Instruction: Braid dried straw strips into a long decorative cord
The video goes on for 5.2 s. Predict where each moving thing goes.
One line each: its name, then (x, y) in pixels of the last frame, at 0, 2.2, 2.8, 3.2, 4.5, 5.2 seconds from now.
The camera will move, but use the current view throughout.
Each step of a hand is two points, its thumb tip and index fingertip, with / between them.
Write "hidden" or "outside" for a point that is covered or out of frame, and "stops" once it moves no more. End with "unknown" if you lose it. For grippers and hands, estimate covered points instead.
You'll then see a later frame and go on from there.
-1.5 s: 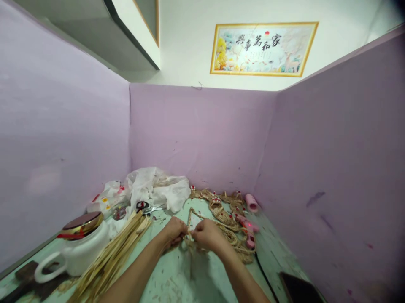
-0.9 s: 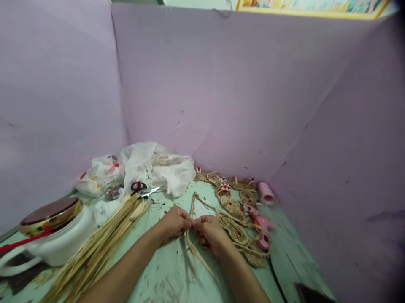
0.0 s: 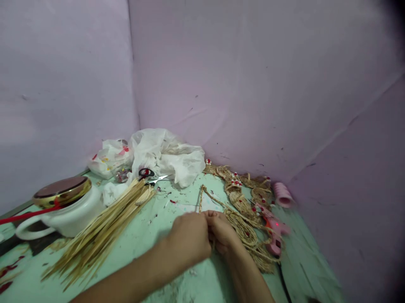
dried straw strip: hidden hidden hidden (201, 181) (201, 234) (208, 243)
right hand: (200, 219)/(203, 222) (125, 188)/(133, 189) unknown

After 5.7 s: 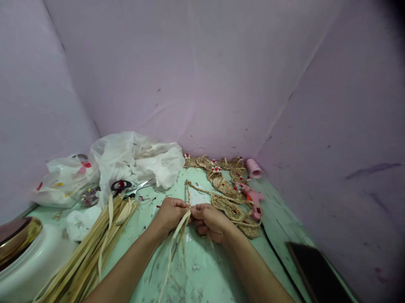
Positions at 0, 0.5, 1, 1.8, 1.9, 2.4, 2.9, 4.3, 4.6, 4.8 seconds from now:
dried straw strip: (175, 238) (174, 242) (176, 241) (193, 244) (195, 244) (207, 246) hidden hidden hidden hidden
left hand: (193, 212)/(190, 215) (187, 214)/(186, 217) (183, 217)/(186, 221) unknown
right hand: (189, 211)/(192, 215) (190, 216)/(191, 215) (188, 210)/(190, 219) (188, 216)/(191, 216) (189, 217)/(190, 216) (190, 218)/(188, 217) (193, 220)/(193, 225) (191, 219)/(191, 219) stops

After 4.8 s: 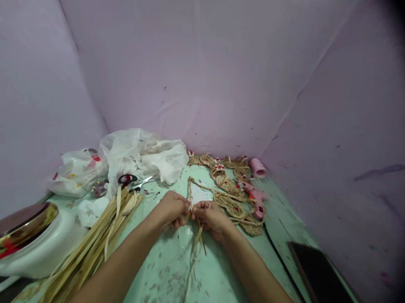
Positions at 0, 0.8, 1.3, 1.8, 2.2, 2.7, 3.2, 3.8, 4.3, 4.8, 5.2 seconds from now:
pale dried straw strip: (116, 219) (116, 219) (116, 219) (116, 219) (94, 214) (141, 227) (184, 238) (166, 236) (167, 240) (179, 247) (196, 247)
left hand: (188, 207)/(191, 211) (190, 214)/(188, 215) (188, 216)/(187, 217) (168, 210)/(170, 214) (113, 191)/(113, 191) (150, 197)/(152, 199) (185, 214)/(184, 219) (189, 209)/(185, 212) (188, 216)/(186, 216) (189, 215)/(182, 221) (188, 215)/(183, 219)
right hand: (192, 212)/(194, 215) (193, 221)/(192, 225) (191, 214)/(194, 218) (191, 214)/(193, 218) (189, 214)/(195, 220) (191, 215)/(192, 217) stops

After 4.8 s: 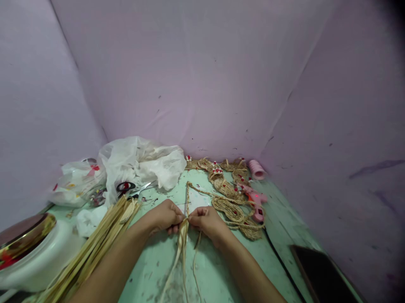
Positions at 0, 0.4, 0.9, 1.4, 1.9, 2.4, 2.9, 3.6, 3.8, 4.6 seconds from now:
pale dried straw strip: (177, 255) (194, 255) (183, 255) (182, 254) (179, 254) (173, 249) (165, 244) (165, 244) (164, 243) (185, 260)
left hand: (186, 221)/(179, 228) (186, 221)/(181, 226) (184, 220)/(179, 222) (186, 218)/(180, 225) (185, 217)/(179, 218) (180, 214)/(172, 216) (188, 224)/(184, 227) (189, 219)/(183, 220) (189, 219)/(183, 221) (188, 221)/(187, 222)

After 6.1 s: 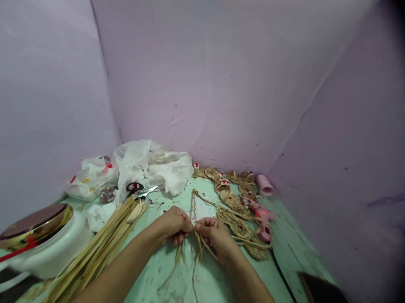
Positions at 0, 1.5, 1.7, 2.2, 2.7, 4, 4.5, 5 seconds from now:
pale dried straw strip: (204, 244) (214, 260) (212, 255) hidden hidden hidden hidden hidden
left hand: (193, 229)/(190, 232) (189, 232)/(186, 233) (189, 232)/(187, 232) (182, 234)/(183, 237) unknown
right hand: (194, 226)/(197, 232) (203, 227)/(201, 232) (199, 225)/(197, 226) (192, 233)/(192, 237) (191, 229)/(194, 233) (195, 234)/(193, 238) (191, 235)/(193, 240) (194, 237)/(193, 240)

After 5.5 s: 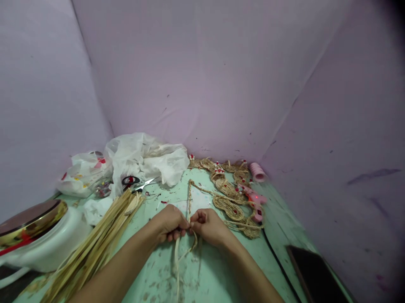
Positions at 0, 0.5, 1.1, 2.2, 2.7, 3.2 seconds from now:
right hand: (192, 227)/(190, 227) (192, 230)/(189, 234) (189, 222)/(188, 224) (187, 228)/(189, 228) (184, 231)/(188, 227) (190, 230)/(189, 229)

